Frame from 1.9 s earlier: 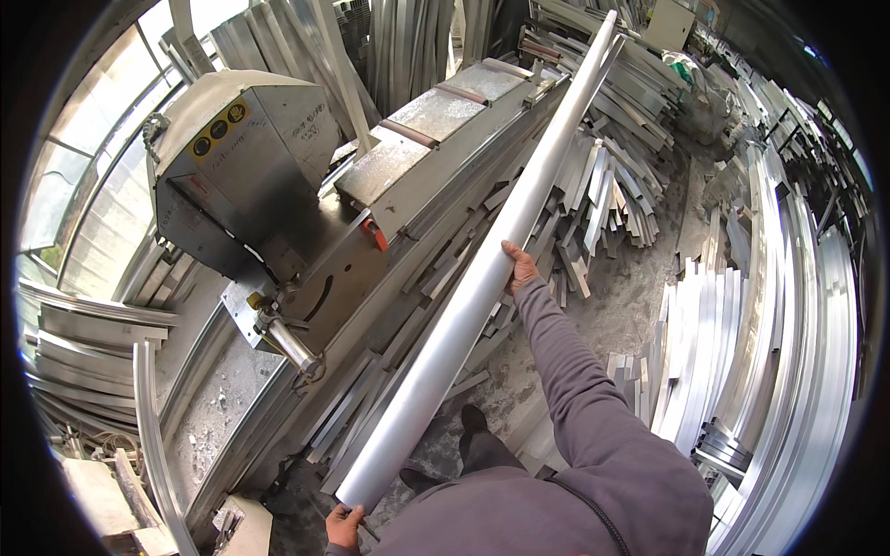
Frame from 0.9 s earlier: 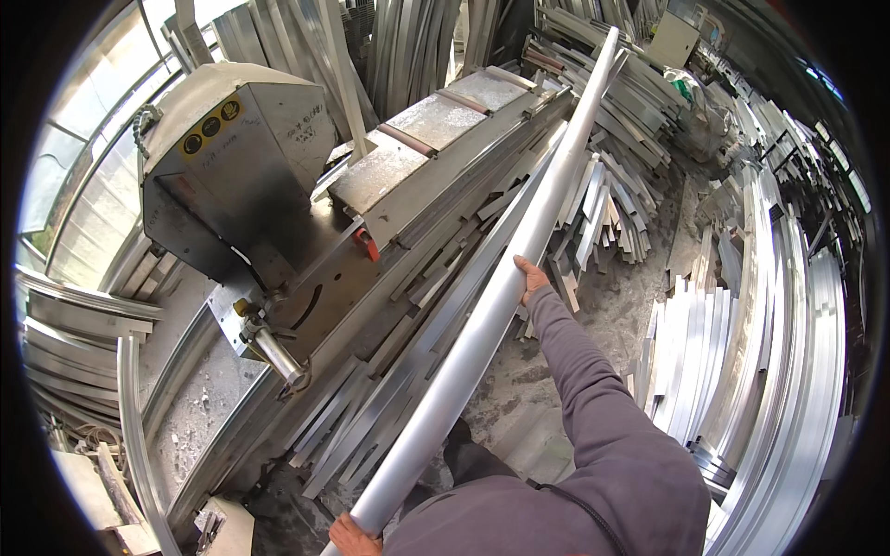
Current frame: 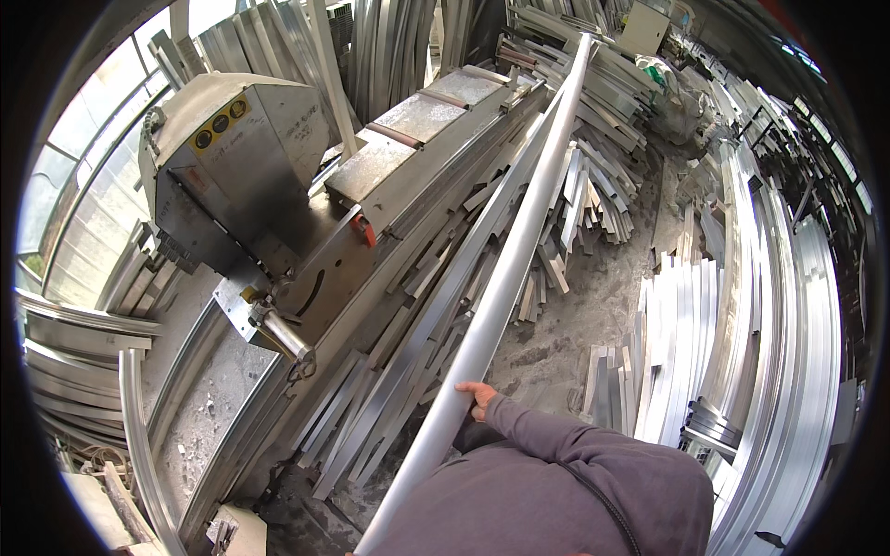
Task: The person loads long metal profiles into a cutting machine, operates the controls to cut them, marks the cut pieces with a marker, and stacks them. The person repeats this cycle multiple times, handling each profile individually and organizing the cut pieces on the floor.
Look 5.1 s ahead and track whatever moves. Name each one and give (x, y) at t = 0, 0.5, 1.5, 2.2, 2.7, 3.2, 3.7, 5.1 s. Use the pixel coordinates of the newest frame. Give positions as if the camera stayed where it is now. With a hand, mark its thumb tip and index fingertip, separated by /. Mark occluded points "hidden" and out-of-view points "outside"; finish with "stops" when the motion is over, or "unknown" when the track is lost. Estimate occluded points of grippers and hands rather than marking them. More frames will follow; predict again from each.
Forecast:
long rounded silver metal profile: (487, 328) (478, 329) (507, 296) (553, 246) (561, 245) (378, 466) hidden hidden
left hand: (363, 529)/(352, 522) (388, 488)/(378, 478) (397, 508)/(389, 503) (403, 487)/(391, 475) (405, 464)/(395, 444) outside/(209, 548) unknown
right hand: (455, 385)/(452, 384) (444, 390)/(440, 389) (502, 285)/(498, 291) (539, 260)/(534, 257) (584, 234)/(590, 190) (361, 508)/(354, 384) unknown

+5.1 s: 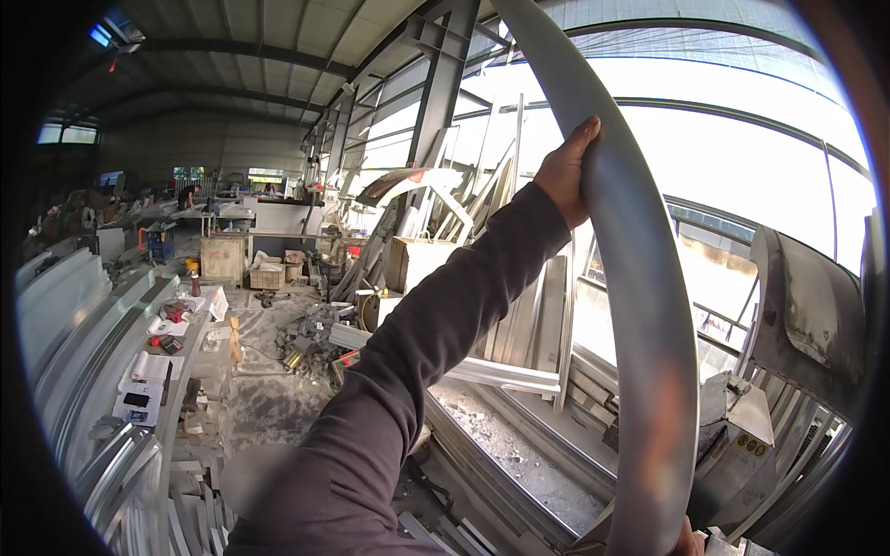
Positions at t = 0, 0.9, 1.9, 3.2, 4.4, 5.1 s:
long rounded silver metal profile: (633, 243) (496, 387) (484, 467) (439, 399) (552, 393) (575, 429)
left hand: (592, 117)/(612, 132) (507, 396)/(528, 405) (487, 467)/(495, 481) (372, 319)/(370, 326) (300, 528)/(299, 539) (344, 532)/(337, 538)
right hand: outside/(658, 531) (657, 554)/(684, 514) (568, 539)/(567, 503) (582, 521)/(586, 486) (608, 439)/(607, 410) (618, 463)/(617, 438)

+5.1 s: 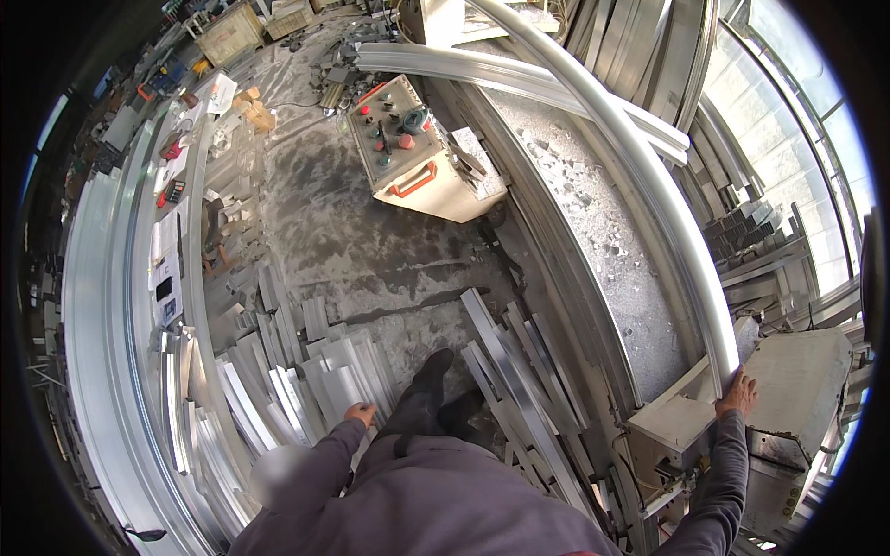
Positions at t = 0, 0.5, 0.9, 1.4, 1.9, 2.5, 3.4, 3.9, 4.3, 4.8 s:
long rounded silver metal profile: (709, 299) (684, 261) (684, 261) (684, 261) (531, 49) (528, 38) (513, 35) stops
left hand: (376, 403)/(371, 404) (370, 370)/(367, 370) (342, 303)/(342, 309) (252, 188)/(252, 187) (262, 71)/(261, 66) (378, 9)/(382, 4) outside stops
right hand: (724, 404)/(744, 366) (663, 372)/(675, 348) (532, 418)/(544, 402) (484, 238)/(497, 227) (485, 40)/(493, 24) (509, 42)/(520, 18) (511, 36)/(525, 24) stops

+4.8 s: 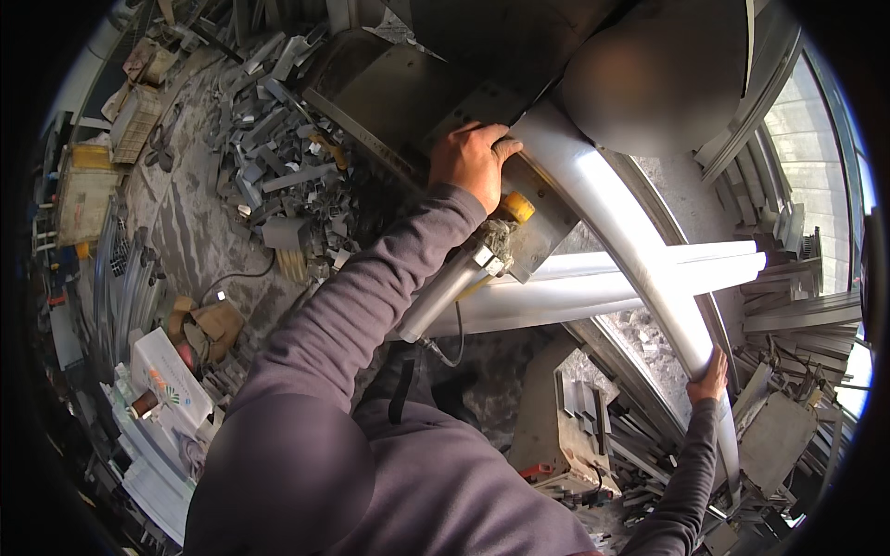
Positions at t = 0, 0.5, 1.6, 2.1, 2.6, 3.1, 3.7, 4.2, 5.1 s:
long rounded silver metal profile: (695, 350) (696, 350) (692, 352) (689, 339) (703, 425) (720, 501) (725, 501) (698, 520) (698, 520)
left hand: (519, 144)/(504, 130) (518, 142)/(504, 130) (683, 324)/(698, 278) (687, 329)/(704, 315) (670, 333)/(706, 319) (664, 329)/(707, 318) (674, 321)/(704, 313) (625, 354)/(669, 341) (441, 446)/(435, 433)
right hand: (701, 377)/(716, 344) (701, 377)/(716, 345) (701, 377)/(714, 347) (691, 379)/(718, 349) (526, 509)/(543, 508) (540, 506)/(546, 509) (540, 500)/(542, 507) (541, 512)/(557, 513) (551, 513)/(574, 512)

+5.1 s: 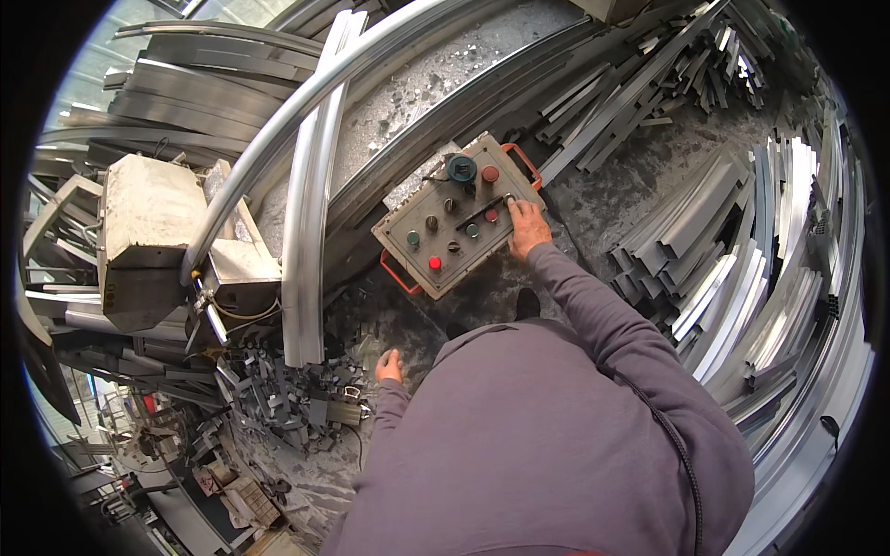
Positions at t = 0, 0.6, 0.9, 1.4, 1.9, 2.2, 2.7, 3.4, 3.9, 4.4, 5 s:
left hand: (395, 349)/(392, 349) (397, 394)/(393, 399) (397, 353)/(395, 352) (404, 373)/(400, 371) (408, 360)/(405, 359) (409, 357)/(408, 355) (411, 371)/(406, 370) (413, 370)/(411, 369) stops

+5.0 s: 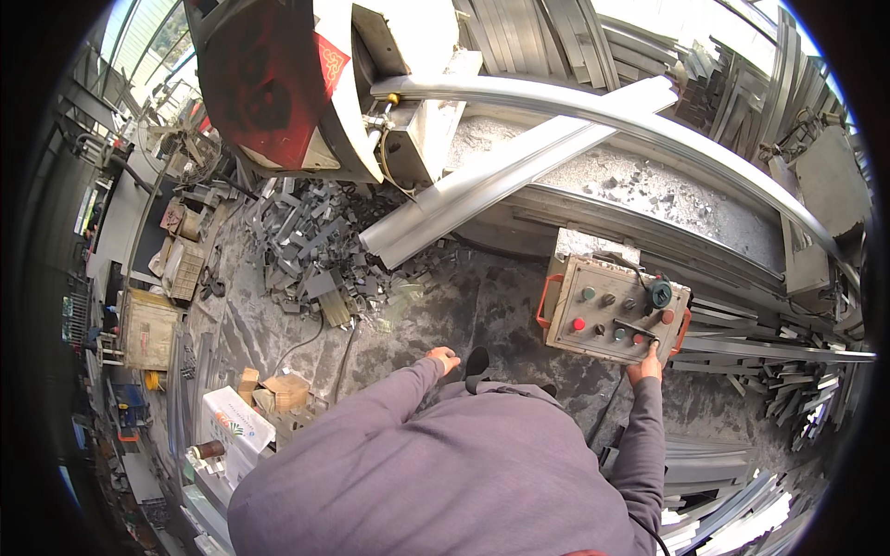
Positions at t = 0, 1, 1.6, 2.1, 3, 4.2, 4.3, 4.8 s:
black marker pen: (634, 329) (634, 329) (634, 329) (634, 329) (625, 324) (610, 394) (613, 383) (596, 343)
left hand: (459, 361)/(453, 355) (461, 363)/(453, 357) (459, 360)/(454, 356) (458, 359)/(455, 353) (433, 375)/(427, 368) (433, 322)/(431, 318) (436, 317)/(435, 313) (456, 260)/(457, 251)
right hand: (633, 364)/(658, 339) (633, 360)/(659, 338) (632, 367)/(658, 343) (632, 364)/(657, 344) (633, 336)/(636, 329) (588, 410)/(592, 410) (595, 386)/(596, 388) (602, 333)/(600, 342)

